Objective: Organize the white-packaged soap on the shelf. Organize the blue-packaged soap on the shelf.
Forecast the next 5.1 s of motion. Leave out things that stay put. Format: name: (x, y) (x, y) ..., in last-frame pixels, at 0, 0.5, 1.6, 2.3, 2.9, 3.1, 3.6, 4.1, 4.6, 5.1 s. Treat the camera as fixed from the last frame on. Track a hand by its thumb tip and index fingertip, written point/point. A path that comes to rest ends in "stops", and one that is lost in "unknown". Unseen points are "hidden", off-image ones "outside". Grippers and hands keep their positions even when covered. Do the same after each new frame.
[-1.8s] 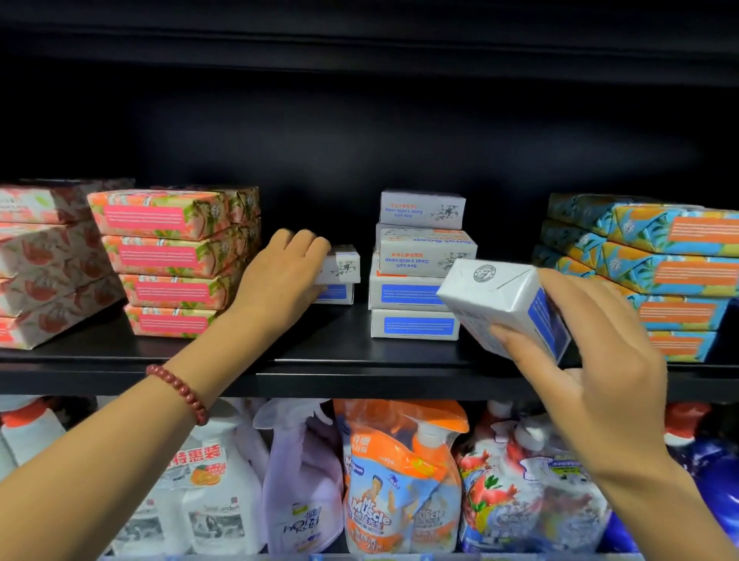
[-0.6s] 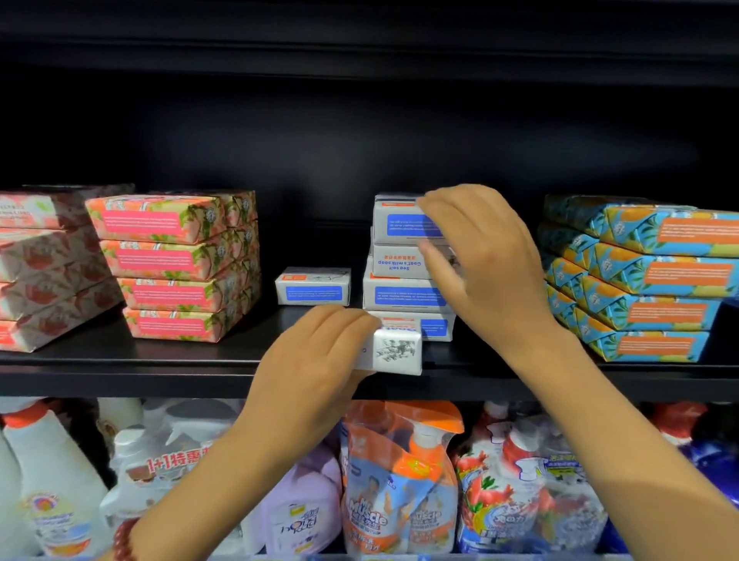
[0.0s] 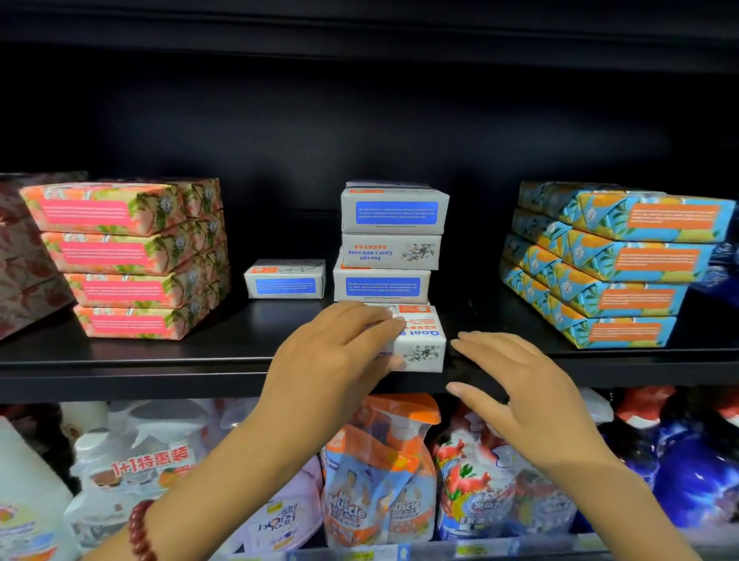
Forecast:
white soap box: (404, 339) (399, 323) (388, 329) stops
white soap box: (285, 280) (285, 280) (293, 294) (290, 300) (395, 289) (399, 291) (391, 288) (381, 287) stops
blue and orange soap box: (652, 216) (652, 216) (652, 216) (652, 216) (652, 216) (652, 216) (652, 216) (652, 216) (647, 219) (691, 255)
left hand: (394, 352)/(389, 323) (390, 339)/(393, 309) (309, 310)/(294, 283) (306, 308)/(265, 279) (416, 309)/(381, 254) (418, 315)/(388, 262) (410, 311)/(384, 266) (523, 354)/(502, 328) (556, 377)/(516, 358) (608, 301)/(575, 319)
right hand: (448, 386)/(449, 338) (449, 392)/(453, 347) (421, 381)/(444, 345) (420, 381)/(445, 343) (417, 376)/(445, 346) (418, 375)/(445, 346) (420, 377)/(443, 345) (659, 259)/(689, 212) (642, 257)/(680, 204) (730, 272)/outside

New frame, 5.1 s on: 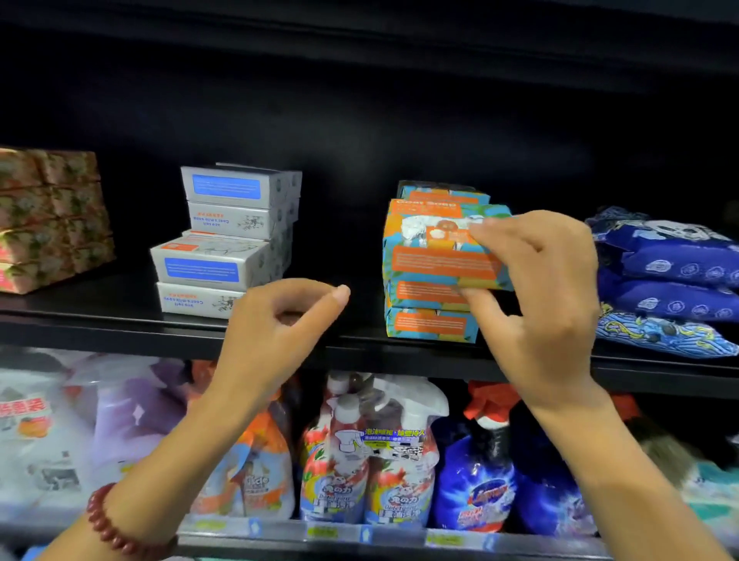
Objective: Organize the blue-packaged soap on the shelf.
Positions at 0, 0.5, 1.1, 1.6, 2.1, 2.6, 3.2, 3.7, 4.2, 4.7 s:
blue and orange soap box: (446, 246) (372, 303) (363, 304) (349, 290) (332, 305) (332, 313) (335, 288) stops
blue and orange soap box: (439, 291) (439, 291) (439, 291) (439, 291) (439, 291) (439, 291) (439, 291) (440, 248) (418, 263) (367, 291)
left hand: (347, 280)/(352, 301) (363, 307)/(364, 290) (354, 293)/(358, 316) (330, 318)/(330, 272) (333, 341)/(315, 272) (333, 336)/(322, 295) (324, 298)/(331, 277) (354, 326)/(348, 336) (343, 263)/(350, 295) (348, 282)/(362, 278)
right hand: (477, 265)/(485, 234) (384, 332)/(422, 241) (392, 314)/(402, 294) (361, 321)/(378, 244) (369, 338)/(370, 296) (394, 379)/(399, 353) (393, 388)/(396, 356) (436, 286)/(450, 232) (442, 280)/(444, 251) (384, 306)/(417, 247)

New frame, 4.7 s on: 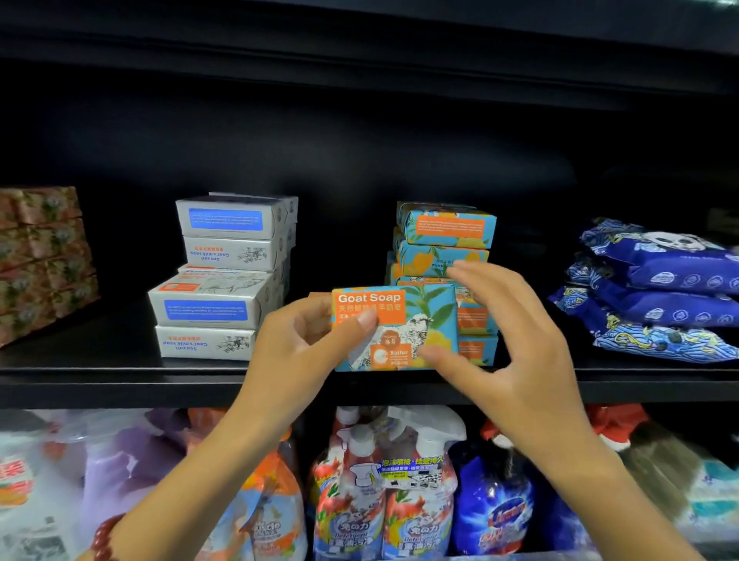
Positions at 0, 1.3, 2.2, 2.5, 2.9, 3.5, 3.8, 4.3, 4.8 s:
blue and orange soap box: (395, 329) (404, 334) (351, 273) (352, 288) stops
blue and orange soap box: (475, 317) (475, 317) (475, 317) (475, 317) (475, 317) (445, 308) (444, 323) (397, 330) (405, 320)
left hand: (372, 318)/(382, 310) (395, 398)/(360, 281) (363, 286)/(316, 248) (356, 291)/(317, 256) (320, 296)/(309, 258) (358, 356)/(354, 347) (368, 355)/(363, 359) (378, 324)/(373, 328) (386, 348)/(367, 296)
right hand: (414, 342)/(439, 277) (409, 366)/(438, 307) (405, 407)/(410, 380) (406, 405)/(412, 381) (408, 400)/(411, 380) (441, 346)/(454, 292) (451, 336)/(458, 302) (416, 360)/(420, 313) (416, 346)/(433, 299)

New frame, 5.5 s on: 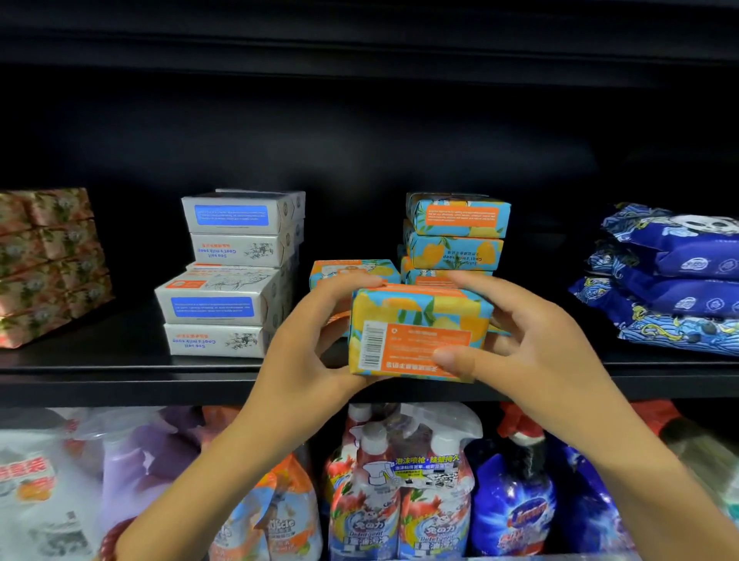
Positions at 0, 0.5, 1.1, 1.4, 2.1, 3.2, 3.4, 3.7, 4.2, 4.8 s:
blue and orange soap box: (419, 333) (418, 336) (362, 237) (361, 252) stops
blue and orange soap box: (458, 342) (458, 342) (458, 342) (458, 342) (456, 331) (408, 334) (418, 335) (426, 346) (429, 356) (421, 341)
left hand: (408, 372)/(385, 282) (393, 384)/(388, 315) (367, 241)/(349, 227) (358, 251)/(346, 245) (363, 340)/(358, 313) (386, 355)/(382, 317) (400, 363)/(382, 303) (415, 390)/(395, 310) (424, 393)/(420, 302) (407, 384)/(383, 307)
right hand: (437, 366)/(444, 276) (442, 351)/(453, 317) (409, 403)/(409, 375) (410, 402)/(410, 378) (445, 355)/(456, 306) (427, 358)/(450, 281) (429, 355)/(438, 293) (457, 367)/(446, 326) (448, 379)/(446, 303) (443, 359)/(454, 322)

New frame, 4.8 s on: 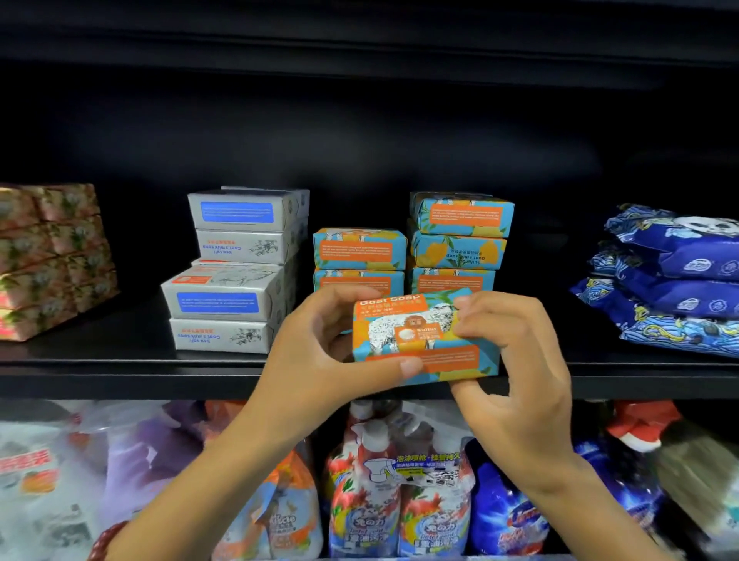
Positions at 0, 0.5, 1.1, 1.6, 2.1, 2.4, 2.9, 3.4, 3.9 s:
blue and orange soap box: (425, 338) (369, 197) (366, 214) stops
blue and orange soap box: (464, 215) (464, 215) (464, 215) (464, 215) (460, 217) (462, 237) (430, 335) (429, 327) (435, 349)
left hand: (410, 380)/(387, 304) (377, 201)/(326, 161) (349, 199)/(329, 203) (372, 303)/(363, 268) (386, 350)/(376, 358) (387, 350)/(380, 356) (414, 323)/(418, 330) (410, 323)/(414, 305) (422, 392)/(409, 314)
right hand: (446, 356)/(457, 320) (422, 389)/(429, 363) (427, 393)/(429, 367) (452, 304)/(457, 276) (441, 249)/(463, 201) (473, 252)/(484, 219) (429, 354)/(434, 339) (430, 363)/(462, 272) (449, 365)/(470, 314)

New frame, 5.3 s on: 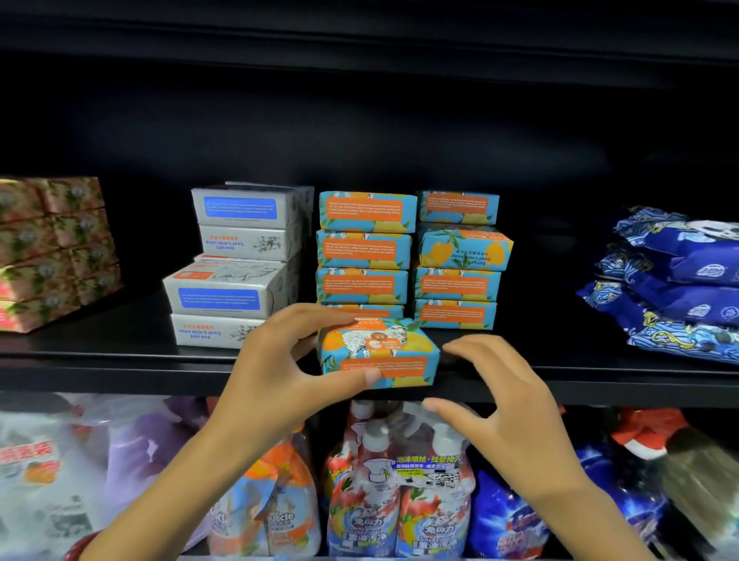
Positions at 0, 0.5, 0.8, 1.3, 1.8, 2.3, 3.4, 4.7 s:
blue and orange soap box: (379, 353) (360, 339) (364, 337) (367, 317) (349, 316) stops
blue and orange soap box: (464, 248) (464, 248) (464, 248) (464, 248) (460, 247) (461, 256) (429, 318) (433, 339)
left hand: (382, 378)/(362, 320) (355, 358)/(351, 324) (368, 359)/(360, 331) (364, 347)/(361, 314) (387, 354)/(377, 353) (393, 369)/(380, 366) (409, 345)/(392, 270) (405, 374)/(390, 288)
right hand: (424, 399)/(441, 347) (428, 409)/(439, 367) (425, 402)/(440, 365) (427, 408)/(436, 369) (468, 264)/(482, 213) (470, 280)/(473, 236) (429, 352)/(445, 298) (441, 363)/(464, 319)

